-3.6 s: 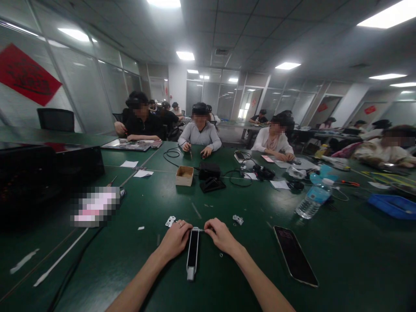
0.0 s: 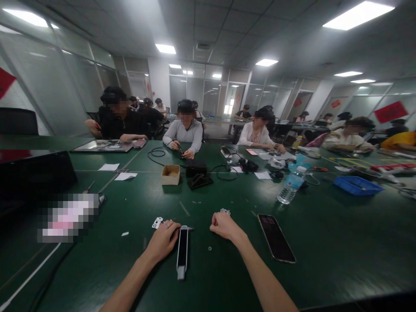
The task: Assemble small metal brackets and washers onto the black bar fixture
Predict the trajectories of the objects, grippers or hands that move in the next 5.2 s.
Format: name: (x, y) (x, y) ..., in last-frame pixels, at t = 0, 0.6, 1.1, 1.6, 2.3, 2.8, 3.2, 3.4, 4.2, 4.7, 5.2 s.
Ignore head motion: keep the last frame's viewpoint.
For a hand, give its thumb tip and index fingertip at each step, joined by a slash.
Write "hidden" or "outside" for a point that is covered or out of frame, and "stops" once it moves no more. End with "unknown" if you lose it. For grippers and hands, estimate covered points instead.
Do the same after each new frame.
right hand: (212, 226)/(212, 227) (196, 227)/(191, 227) (193, 232)/(190, 229) stops

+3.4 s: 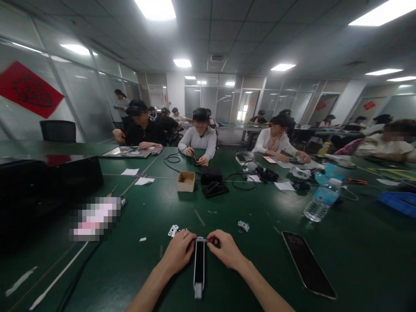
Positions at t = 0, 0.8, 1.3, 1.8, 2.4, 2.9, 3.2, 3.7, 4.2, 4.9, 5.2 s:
left hand: (193, 241)/(199, 240) (193, 241)/(199, 241) (193, 241)/(199, 240) (193, 241)/(199, 240) (194, 240)/(199, 240) (194, 240)/(199, 239) (198, 240)/(203, 239) (198, 241)/(203, 237) (177, 232)/(173, 222) (166, 229)/(166, 224) (172, 234)/(174, 234)
right hand: (210, 243)/(207, 242) (208, 243)/(206, 241) (208, 243)/(206, 242) (208, 244)/(206, 241) (227, 230)/(225, 223) (253, 222)/(250, 222) (248, 224)/(245, 223) (249, 222)/(248, 224) (256, 238)/(256, 239) (221, 238)/(222, 240) (223, 237)/(222, 239)

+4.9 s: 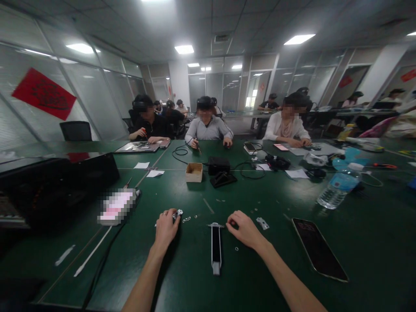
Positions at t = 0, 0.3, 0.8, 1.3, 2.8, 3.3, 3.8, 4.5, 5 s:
left hand: (178, 216)/(177, 211) (183, 220)/(185, 220) (185, 219)/(188, 217) (187, 219)/(190, 219) (190, 220)/(193, 221) unknown

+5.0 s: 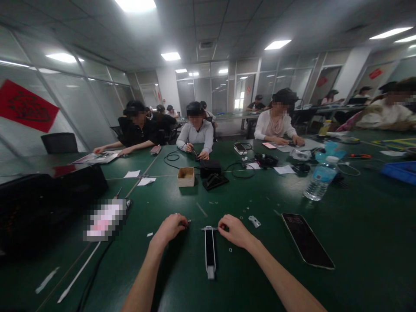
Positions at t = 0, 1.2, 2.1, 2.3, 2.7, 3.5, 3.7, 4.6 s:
small metal washer: (189, 221) (189, 221) (189, 221) (189, 221) (189, 221) (189, 221) (189, 221) (200, 228)
left hand: (183, 228)/(187, 228) (186, 224)/(186, 228) (200, 227)/(202, 230) (200, 229)/(202, 230) (203, 231)/(205, 229) (183, 225)/(186, 223) (187, 225)/(188, 225) (199, 228)/(202, 230)

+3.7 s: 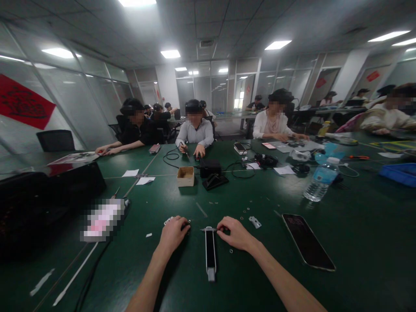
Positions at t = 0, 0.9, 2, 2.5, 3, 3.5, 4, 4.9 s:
small metal washer: (189, 221) (201, 229) (201, 229) hidden hidden hidden hidden hidden
left hand: (187, 226)/(187, 226) (199, 229)/(202, 231) (198, 231)/(202, 232) (201, 232)/(204, 231) (196, 227)/(200, 221) (187, 225)/(190, 222) (192, 224)/(193, 228) (201, 231)/(204, 232)

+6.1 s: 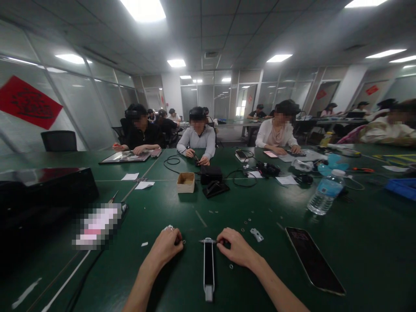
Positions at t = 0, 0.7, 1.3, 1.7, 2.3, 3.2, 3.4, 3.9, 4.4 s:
small metal washer: (184, 241) (199, 240) hidden hidden hidden hidden hidden hidden hidden
left hand: (179, 241)/(181, 242) (198, 242)/(200, 243) (198, 242)/(201, 242) (200, 243)/(202, 243) (180, 242)/(186, 240) (185, 245)/(187, 245) (193, 241)/(196, 239) (198, 240)/(200, 242) (198, 244)/(201, 242)

